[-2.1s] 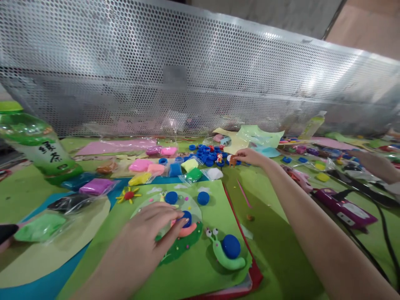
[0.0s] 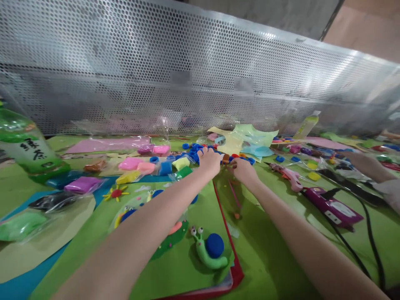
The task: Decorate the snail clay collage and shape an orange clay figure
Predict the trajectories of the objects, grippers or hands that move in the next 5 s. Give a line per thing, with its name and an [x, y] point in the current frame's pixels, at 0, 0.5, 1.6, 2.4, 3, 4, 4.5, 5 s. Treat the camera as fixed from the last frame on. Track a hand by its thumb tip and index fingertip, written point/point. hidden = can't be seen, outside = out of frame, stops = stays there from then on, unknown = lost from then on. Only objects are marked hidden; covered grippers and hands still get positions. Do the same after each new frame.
right hand: [227, 167]/[230, 165] [228, 166]/[229, 164] [227, 162]/[228, 163] [225, 163]/[226, 161] [227, 162]/[227, 161] [228, 161]/[230, 159] [231, 160]/[232, 159] [227, 164]/[228, 162]

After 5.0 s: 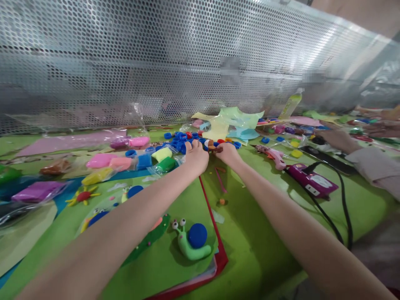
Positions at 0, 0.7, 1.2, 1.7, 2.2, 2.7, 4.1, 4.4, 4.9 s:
small orange clay piece: [222, 201] [222, 201] [222, 201] [222, 201] [222, 201] [226, 194] [140, 222] [142, 210] [136, 226]
right hand: [212, 151]/[213, 149] [214, 150]/[215, 147] [233, 140]/[233, 142] [220, 168]/[218, 164] [227, 172]/[224, 170] [223, 205]/[223, 201] [136, 235]/[130, 232] [157, 196]/[149, 193] [136, 232]/[122, 230]

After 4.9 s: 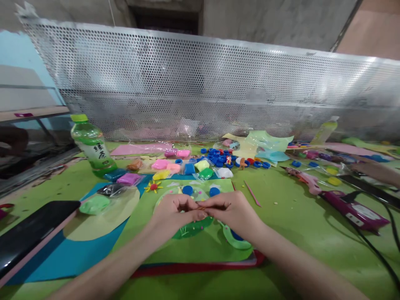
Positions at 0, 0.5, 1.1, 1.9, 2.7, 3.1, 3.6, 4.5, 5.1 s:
small orange clay piece: [201, 207] [204, 205] [203, 205] [201, 208] [205, 197] [191, 198] [198, 202] [210, 209] [209, 203]
left hand: [207, 212]/[199, 217] [208, 213]/[211, 211] [208, 210]/[209, 212] [207, 209]/[202, 221] [204, 202]/[208, 193] [204, 201]/[196, 203] [207, 202]/[208, 212] [213, 216]/[218, 211] [213, 213]/[217, 200]
right hand: [203, 210]/[195, 206] [206, 207]/[196, 199] [206, 208]/[196, 199] [208, 206]/[198, 204] [207, 209]/[201, 178] [206, 214]/[199, 185] [204, 211]/[195, 201] [207, 213]/[197, 198] [211, 212]/[203, 178]

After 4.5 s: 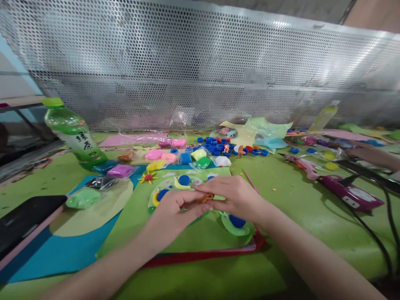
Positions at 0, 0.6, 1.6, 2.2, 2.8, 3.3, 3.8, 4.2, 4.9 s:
small orange clay piece: [207, 198] [205, 193] hidden hidden [205, 212] [205, 201] [207, 196] [207, 192] [206, 185]
left hand: [210, 205]/[215, 201] [209, 203]/[214, 190] [188, 183]/[201, 180] [195, 203]/[207, 199] [195, 200]/[198, 204] [187, 180]/[195, 182] [196, 190]/[202, 187] [193, 191]/[191, 187] [190, 185]/[189, 186]
right hand: [203, 203]/[193, 188] [208, 202]/[198, 166] [215, 187]/[195, 177] [201, 210]/[191, 171] [208, 212]/[196, 213] [201, 197]/[202, 202] [203, 191]/[201, 199] [205, 187]/[197, 187] [205, 188]/[197, 189]

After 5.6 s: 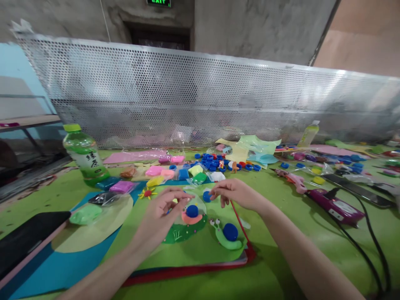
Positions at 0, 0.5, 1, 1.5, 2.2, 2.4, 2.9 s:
small orange clay piece: [213, 196] [227, 187] [227, 198] [222, 206] stops
left hand: [189, 199]/[190, 200] [191, 202]/[192, 204] [193, 206]/[191, 211] [197, 212]/[192, 219] [191, 208]/[201, 211] [188, 209]/[202, 210] [208, 191]/[215, 196]
right hand: [213, 191]/[210, 197] [229, 187]/[225, 191] [223, 202]/[224, 205] [222, 207]/[222, 206] [209, 203]/[203, 199] [208, 203]/[201, 204] [245, 194]/[251, 202]

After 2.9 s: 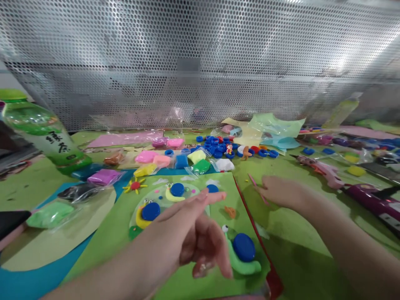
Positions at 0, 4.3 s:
pink sculpting tool: [257, 187] [240, 189]
right hand: [258, 187]/[266, 198] [237, 199]/[238, 206]

